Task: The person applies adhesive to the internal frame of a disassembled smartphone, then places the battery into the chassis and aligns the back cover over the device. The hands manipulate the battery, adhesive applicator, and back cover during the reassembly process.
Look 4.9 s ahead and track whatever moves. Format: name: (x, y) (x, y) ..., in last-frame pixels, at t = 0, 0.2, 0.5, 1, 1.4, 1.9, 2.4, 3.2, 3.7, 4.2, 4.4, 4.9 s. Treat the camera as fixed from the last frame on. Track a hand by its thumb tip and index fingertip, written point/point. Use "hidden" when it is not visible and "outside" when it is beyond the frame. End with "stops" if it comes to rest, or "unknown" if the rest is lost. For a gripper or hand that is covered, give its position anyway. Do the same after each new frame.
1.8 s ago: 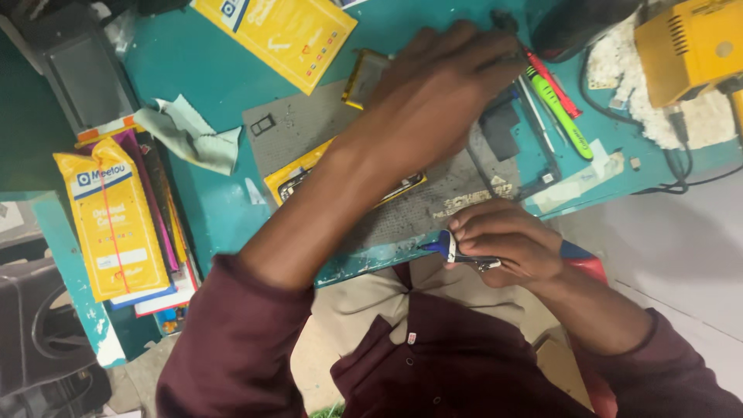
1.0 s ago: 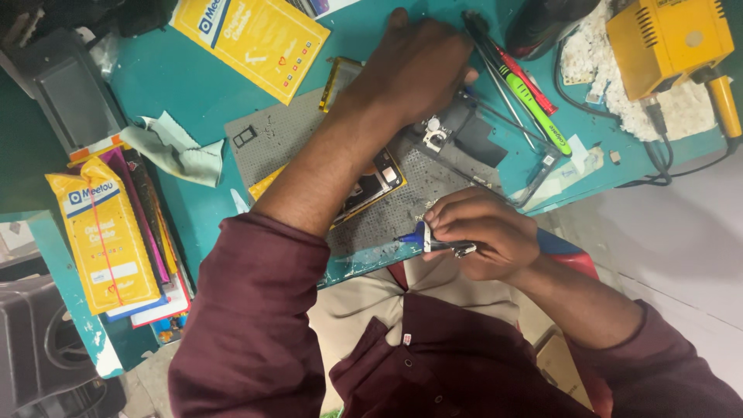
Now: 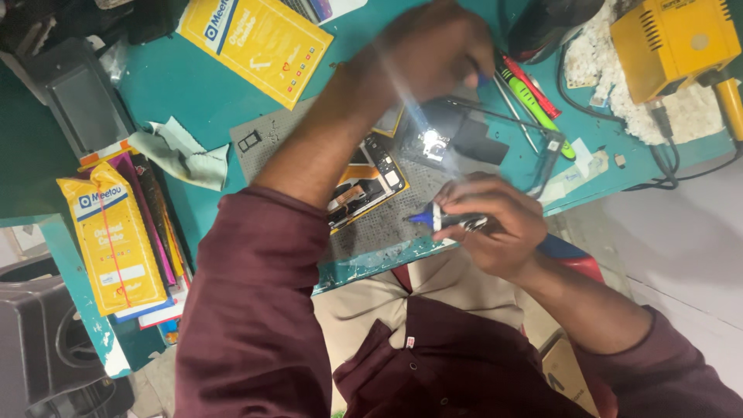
glue tube with blue nozzle: (450, 218) (476, 201) (494, 204) (464, 234) (462, 238) (457, 240) (454, 243) (454, 243) (461, 252) (463, 253) (462, 250) (445, 244)
small blue glue cap: (481, 80) (473, 17) (372, 217) (383, 270) (379, 274) (379, 273) (379, 272) (380, 275) (380, 276) (382, 268) (381, 267) hidden
left hand: (475, 79)/(492, 69) (454, 35)/(465, 11) (382, 220)/(385, 191) (398, 278)/(390, 251) (399, 279)/(390, 253) (399, 277)/(390, 251) (398, 274)/(391, 252) (400, 275)/(392, 254) (398, 279)/(393, 261) (394, 273)/(397, 257) (393, 272)/(395, 257) (393, 273)/(396, 243)
right hand: (434, 230)/(450, 203) (453, 208)/(475, 182) (485, 220)/(491, 193) (464, 253)/(462, 222) (460, 257)/(460, 228) (452, 259)/(454, 225) (449, 262)/(452, 226) (448, 262)/(451, 225) (445, 268)/(456, 236) (444, 266)/(458, 238) (441, 262)/(456, 233) (434, 258)/(435, 227)

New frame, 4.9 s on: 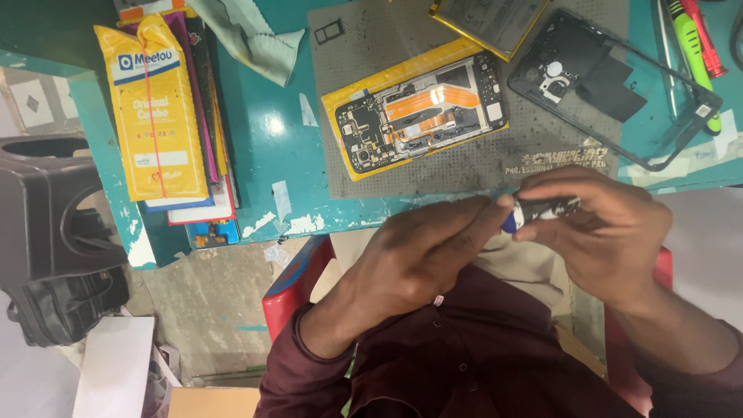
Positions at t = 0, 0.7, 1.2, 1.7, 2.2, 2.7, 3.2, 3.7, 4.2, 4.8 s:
glue tube with blue nozzle: (536, 211) (540, 204) (520, 219) (496, 217) (483, 203) hidden hidden hidden hidden hidden
left hand: (480, 235)/(504, 201) (467, 236)/(491, 214) (461, 239)/(474, 209) (436, 222)/(447, 197) (427, 207)/(434, 179) (393, 172)/(352, 116) (387, 176)/(346, 119) (387, 176)/(355, 125) stops
right hand: (517, 224)/(531, 189) (527, 218)/(536, 185) (506, 225)/(512, 197) (497, 205)/(476, 190) (483, 198)/(471, 173) (485, 35)/(481, 7) (407, 125)/(395, 112) (414, 114)/(393, 113) (409, 110)/(392, 115) (400, 109)/(388, 99)

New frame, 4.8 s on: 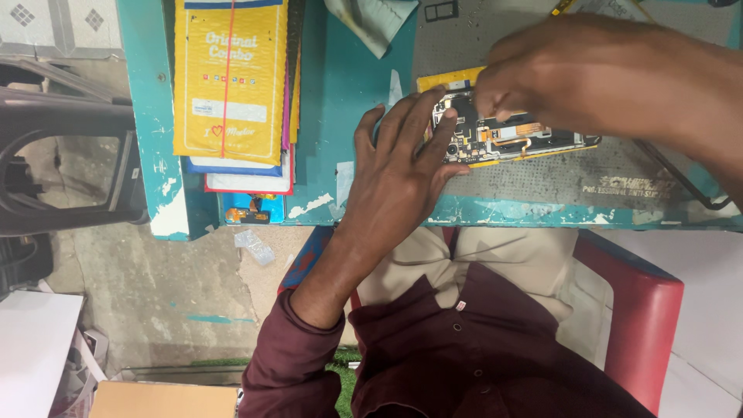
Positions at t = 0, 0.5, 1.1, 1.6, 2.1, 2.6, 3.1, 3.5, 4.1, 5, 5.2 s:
yellow-edged phone battery: (604, 9) (604, 9) (604, 9) (604, 9) (604, 9) (602, 45) (583, 19) (558, 114) (564, 124) (541, 135) (537, 134)
small orange flex cable: (525, 145) (526, 146) (527, 147) (573, 145) (618, 144) (659, 142) (671, 138) hidden hidden hidden hidden
left hand: (466, 177)/(449, 119) (468, 174)/(451, 116) (465, 175)/(449, 114) (465, 173)/(450, 112) (487, 162)/(493, 107) (551, 47)/outside (548, 52)/(540, 0) (520, 161)/(578, 5) (485, 209)/(454, 98) (465, 195)/(440, 109) (463, 195)/(440, 110)
right hand: (504, 115)/(487, 103) (522, 157)/(523, 129) (537, 169)/(551, 138) (535, 163)/(543, 153) (639, 181)/(650, 172) (681, 136)/(684, 135) (713, 117)/(732, 94) (589, 174)/(623, 97) (577, 168)/(567, 129) (568, 176)/(546, 137) (561, 182)/(539, 137)

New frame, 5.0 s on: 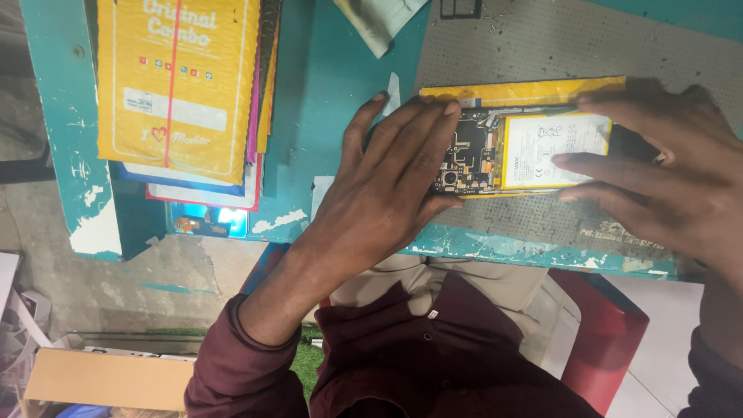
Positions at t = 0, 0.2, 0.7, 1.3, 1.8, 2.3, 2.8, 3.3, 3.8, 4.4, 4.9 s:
yellow-edged phone battery: (555, 151) (552, 151) (548, 150) (543, 149) (551, 154) (536, 158) stops
left hand: (460, 214)/(451, 112) (458, 213)/(452, 113) (458, 210)/(454, 113) (486, 214)/(497, 169) (471, 199)/(503, 168) (469, 203)/(504, 170) (471, 203)/(501, 169) (470, 198)/(501, 166) (470, 198)/(500, 165) stops
right hand: (575, 205)/(564, 159) (568, 212)/(557, 160) (568, 199)/(551, 164) (580, 185)/(557, 166) (538, 141)/(548, 106) (539, 148)/(503, 127) (510, 134)/(497, 116) (511, 135)/(507, 116) (513, 134)/(504, 114) (505, 132)/(503, 115) (534, 122)/(507, 113)

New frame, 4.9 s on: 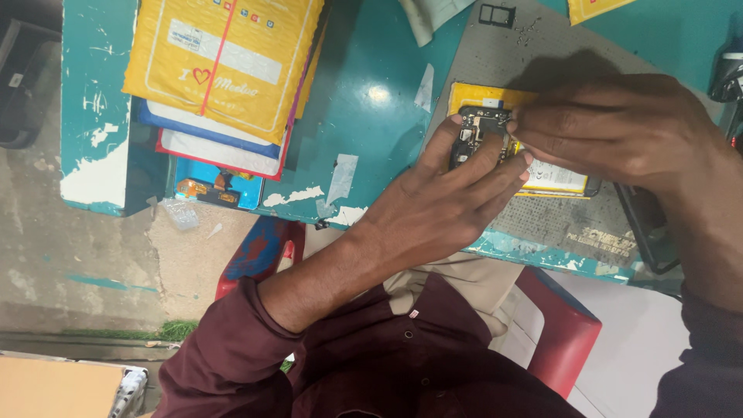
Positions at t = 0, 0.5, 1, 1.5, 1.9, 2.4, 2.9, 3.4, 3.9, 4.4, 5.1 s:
right hand: (548, 136)/(529, 124) (531, 144)/(532, 119) (526, 142)/(515, 123) (530, 137)/(519, 120) (533, 129)/(518, 118) (539, 128)/(524, 120) (581, 134)/(526, 121) (583, 147)/(544, 128) (582, 137)/(555, 125) (574, 143)/(540, 127) (554, 155)/(534, 137)

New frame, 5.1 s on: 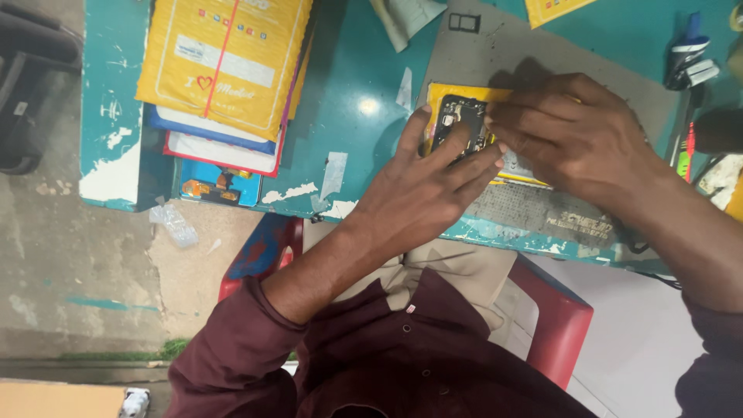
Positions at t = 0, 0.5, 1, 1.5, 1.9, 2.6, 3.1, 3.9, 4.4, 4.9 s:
yellow-edged phone battery: (522, 159) (522, 159) (522, 159) (522, 159) (522, 159) (522, 159) (522, 159) (522, 159) (541, 131) hidden
opened smartphone chassis: (502, 143) (502, 143) (502, 143) (502, 143) (502, 143) (502, 143) (502, 143) (508, 138) (521, 127) (547, 78)
left hand: (466, 188)/(488, 165) (467, 188)/(489, 166) (464, 184)/(497, 165) (464, 187)/(500, 166) (464, 184)/(495, 156) (467, 180)/(503, 160) (472, 183)/(506, 156) (460, 185)/(486, 123) (456, 190)/(481, 89) (458, 184)/(470, 72)
right hand: (521, 143)/(500, 127) (530, 147)/(505, 128) (524, 146)/(504, 127) (549, 144)/(523, 118) (564, 170)/(546, 143) (569, 201)/(547, 167) (556, 171)/(534, 135) (535, 196)/(531, 152) (568, 172)/(563, 143) (603, 82)/(594, 54)

